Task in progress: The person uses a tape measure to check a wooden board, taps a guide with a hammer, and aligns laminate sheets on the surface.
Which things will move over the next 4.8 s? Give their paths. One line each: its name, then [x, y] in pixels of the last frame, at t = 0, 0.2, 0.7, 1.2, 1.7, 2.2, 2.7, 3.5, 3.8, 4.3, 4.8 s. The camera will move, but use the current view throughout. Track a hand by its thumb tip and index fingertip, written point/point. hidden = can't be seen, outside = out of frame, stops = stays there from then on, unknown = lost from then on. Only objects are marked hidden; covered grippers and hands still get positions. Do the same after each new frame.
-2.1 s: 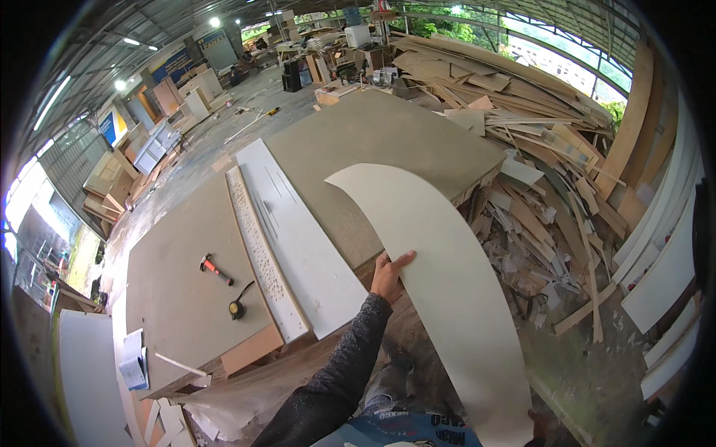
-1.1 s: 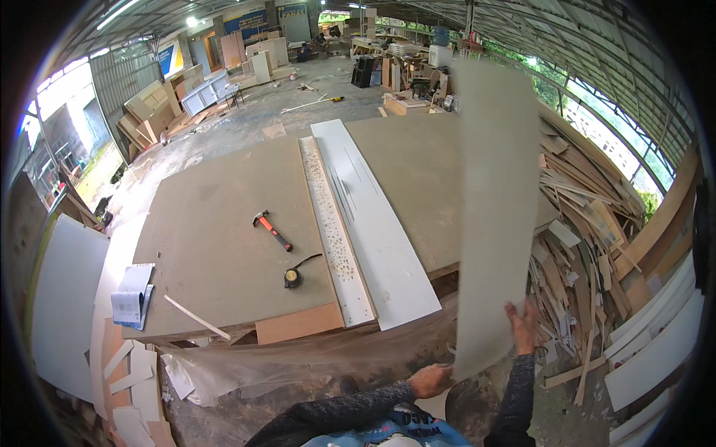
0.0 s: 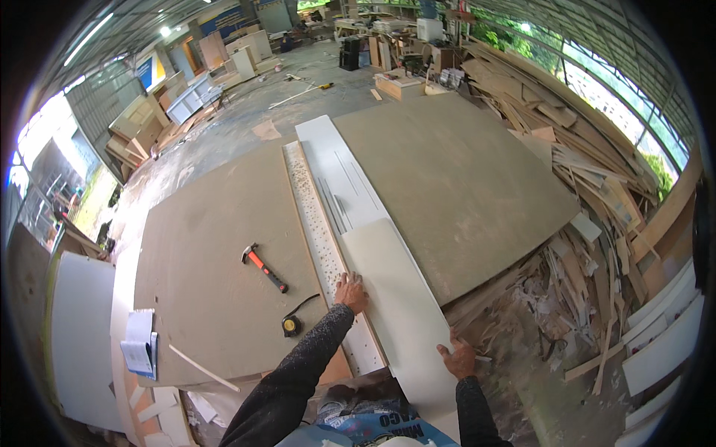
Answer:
wide cream laminate sheet: [407, 318] [397, 316] [392, 307] [394, 300] [394, 293] [389, 279] [386, 267] [380, 246] [374, 245] [381, 240] [375, 233]
left hand: [364, 296]/[359, 277] [353, 290]/[348, 265] [355, 283]/[344, 256] [355, 276]/[344, 249] [355, 273]/[345, 248] [357, 272]/[346, 252] [360, 273]/[349, 254] [361, 276]/[349, 251] [359, 276]/[348, 254] [361, 275]/[351, 258] [359, 276]/[348, 260]
right hand: [438, 347]/[452, 330] [428, 349]/[441, 330] [428, 341]/[441, 319] [428, 331]/[440, 311] [426, 319]/[438, 302] [416, 296]/[426, 281] [420, 299]/[432, 283] [421, 281]/[427, 279] [424, 297]/[432, 289] [440, 309]/[445, 308] [428, 293]/[435, 287]

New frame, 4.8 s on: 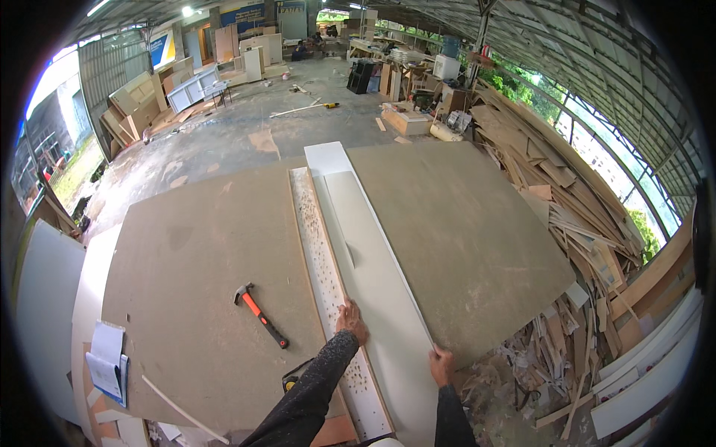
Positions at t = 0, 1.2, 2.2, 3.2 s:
wide cream laminate sheet: [384, 288] [383, 288] [380, 270] [376, 259]
right hand: [430, 355]/[437, 348] [440, 374]/[445, 368] [438, 365]/[442, 362] [426, 337]/[430, 338]

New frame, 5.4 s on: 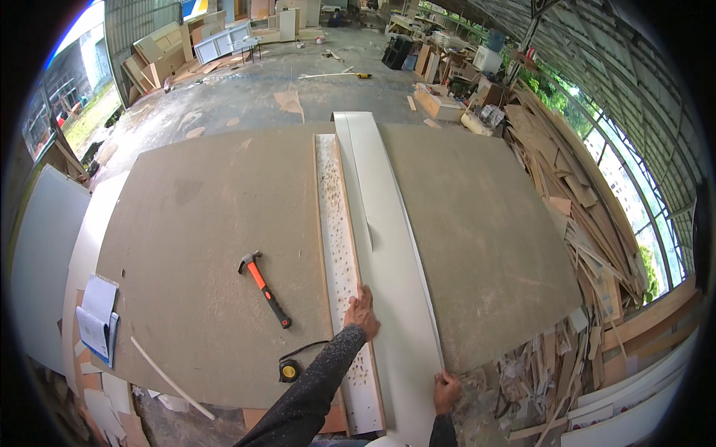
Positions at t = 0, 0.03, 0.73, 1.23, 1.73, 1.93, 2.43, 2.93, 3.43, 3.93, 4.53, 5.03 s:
wide cream laminate sheet: [392, 246] [392, 247] [391, 233] [391, 216] [388, 217] [390, 219] [388, 215] [383, 209] [380, 185] [379, 174] [388, 184] [391, 187]
left hand: [375, 323]/[369, 293] [375, 322]/[369, 293] [377, 321]/[370, 291] [378, 320]/[371, 289] [376, 321]/[369, 290] [379, 322]/[370, 291] [381, 322]/[371, 291] [381, 324]/[371, 292] [384, 330]/[381, 291] [382, 330]/[380, 291] [354, 197]/[342, 186] [357, 187]/[351, 180]
right hand: [437, 374]/[444, 370] [437, 374]/[443, 371] [433, 365]/[440, 357] [423, 312]/[429, 311] [427, 344]/[438, 338] [419, 333]/[433, 332] [426, 328]/[433, 332] [419, 320]/[426, 328] [408, 258]/[410, 267] [410, 238]/[414, 247] [417, 251]/[427, 259] [416, 251]/[425, 260]

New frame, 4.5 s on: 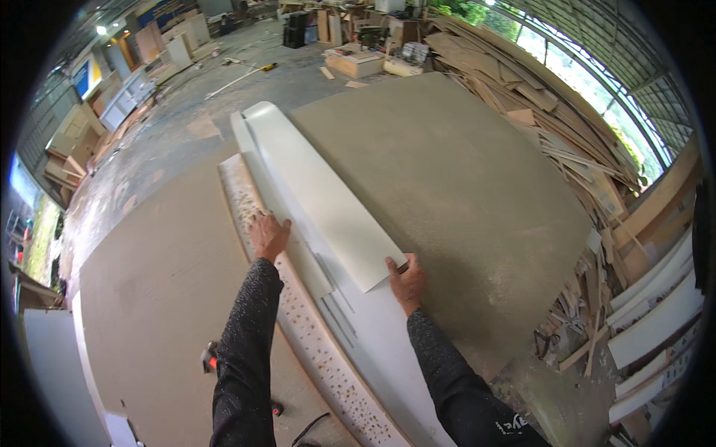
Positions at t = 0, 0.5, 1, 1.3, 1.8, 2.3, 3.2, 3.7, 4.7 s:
wide cream laminate sheet: [319, 190] [325, 191] [330, 194] [329, 199] [327, 202] [326, 196] [324, 196] [417, 138] [525, 284]
narrow laminate strip with grey back: [280, 212] [273, 200] [209, 173] [121, 218] [137, 369] [193, 412] [143, 381] [148, 386] [204, 418]
left hand: [286, 223]/[269, 215] [287, 207]/[277, 201] [208, 196]/[208, 199] [92, 267]/[87, 254] unknown
right hand: [387, 258]/[404, 258] [385, 260]/[403, 261] [389, 259]/[401, 258] [386, 253]/[398, 251] [387, 249]/[395, 246] [390, 245]/[398, 243] [398, 239]/[397, 239] [490, 146]/[486, 147] [572, 355]/[567, 352]

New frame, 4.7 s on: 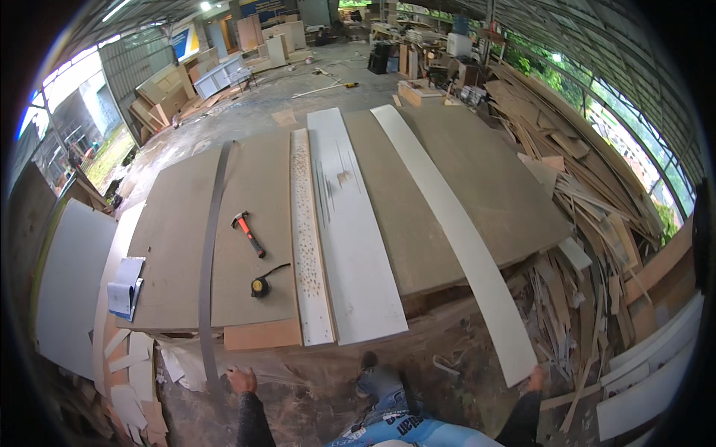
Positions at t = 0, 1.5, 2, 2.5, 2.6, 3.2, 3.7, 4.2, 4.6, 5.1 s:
wide cream laminate sheet: [454, 221] [412, 158] stops
narrow laminate strip with grey back: [209, 246] [209, 246] [209, 246] [209, 246] [209, 246] [209, 246] [200, 275] [137, 302] [125, 298] [119, 291]
left hand: [248, 371]/[230, 365] [387, 413]/[382, 415] [398, 390]/[388, 388] [368, 397]/[365, 395] [358, 404]/[357, 403] [251, 436]/[249, 431] [164, 407]/[156, 403] [107, 376]/[94, 366] [76, 352]/[69, 344] [58, 312]/[60, 310]
right hand: [535, 364]/[533, 362] [537, 250]/[536, 253] [511, 284]/[517, 282] [440, 311]/[436, 313] [401, 334]/[398, 337] [252, 358]/[252, 357] [183, 336]/[183, 337] [111, 337]/[113, 338] [105, 314]/[103, 314] [114, 266]/[115, 266]

